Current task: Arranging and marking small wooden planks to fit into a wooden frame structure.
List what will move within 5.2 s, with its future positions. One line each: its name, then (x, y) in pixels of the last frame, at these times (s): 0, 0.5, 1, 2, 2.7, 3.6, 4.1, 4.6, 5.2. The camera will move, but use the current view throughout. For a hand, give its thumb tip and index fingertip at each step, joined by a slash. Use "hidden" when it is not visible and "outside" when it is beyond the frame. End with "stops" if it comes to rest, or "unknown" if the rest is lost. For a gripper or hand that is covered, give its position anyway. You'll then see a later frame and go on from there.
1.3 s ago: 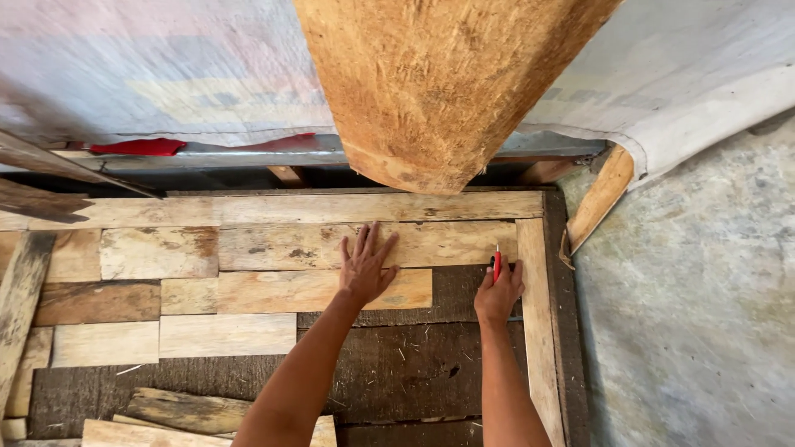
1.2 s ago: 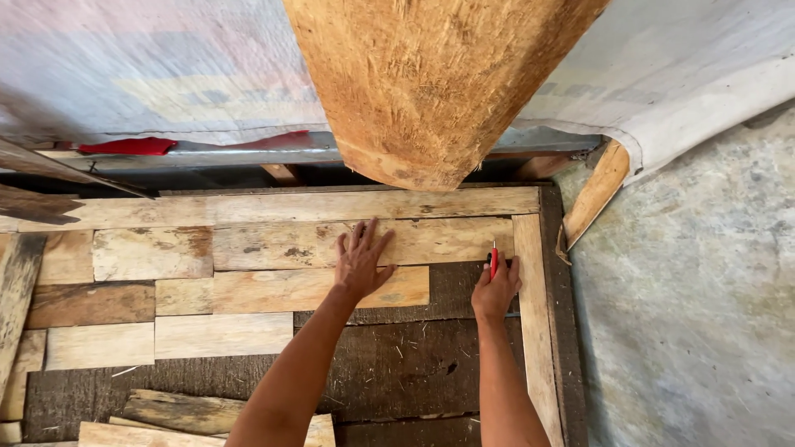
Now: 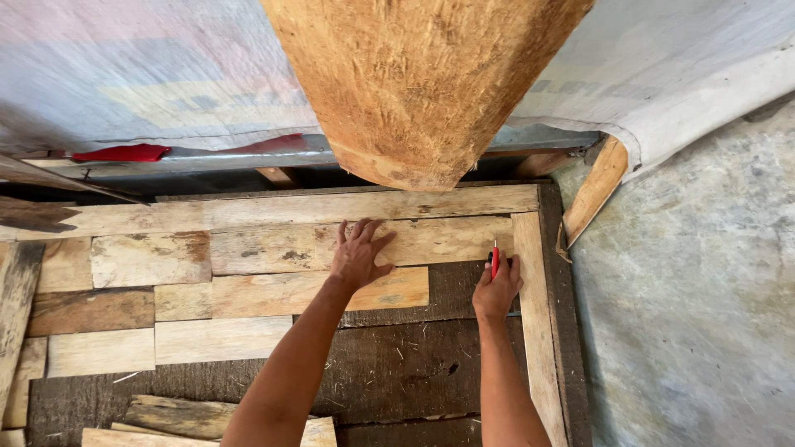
red utility knife: (494, 261) (497, 260) (498, 261) (403, 241) (402, 240) (400, 242) (399, 248) (400, 259) (402, 272)
left hand: (393, 268)/(393, 234) (395, 267)/(394, 232) (382, 256)/(396, 229) (388, 258)/(386, 225) (394, 257)/(387, 226) (398, 260)/(389, 226) (394, 261)/(388, 227) (386, 257)/(388, 227) (388, 255)/(389, 226)
right hand: (488, 265)/(503, 251) (490, 264)/(505, 253) (491, 264)/(505, 253) (402, 257)/(411, 228) (401, 257)/(409, 228) (400, 261)/(409, 227) (396, 267)/(408, 235) (399, 279)/(409, 245) (401, 293)/(411, 261)

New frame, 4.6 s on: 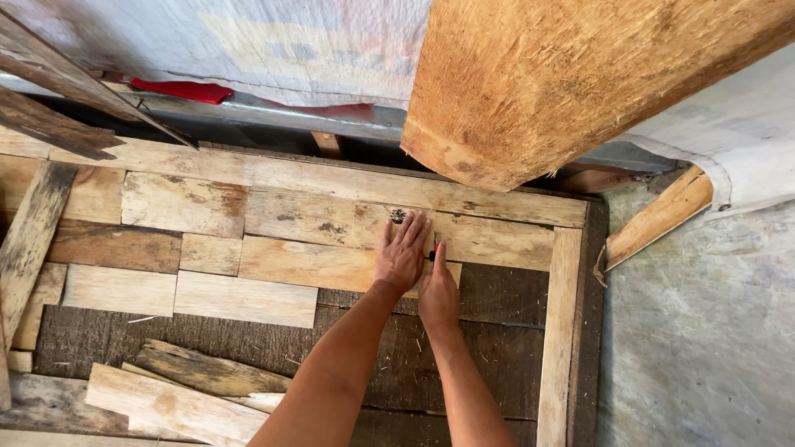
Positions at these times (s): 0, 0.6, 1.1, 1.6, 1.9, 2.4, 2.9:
red utility knife: (435, 253) (435, 267) (440, 273) (439, 237) (440, 235) (440, 234) (438, 245)
left hand: (419, 248)/(428, 218) (422, 247)/(429, 217) (421, 246)/(429, 216) (436, 251)/(429, 217) (436, 251)/(430, 216) (435, 250)/(431, 217) (425, 246)/(429, 215)
right hand: (431, 273)/(447, 241) (431, 289)/(447, 257) (437, 294)/(454, 265) (435, 252)/(451, 225) (435, 251)/(451, 224) (434, 251)/(452, 223) (432, 265)/(451, 233)

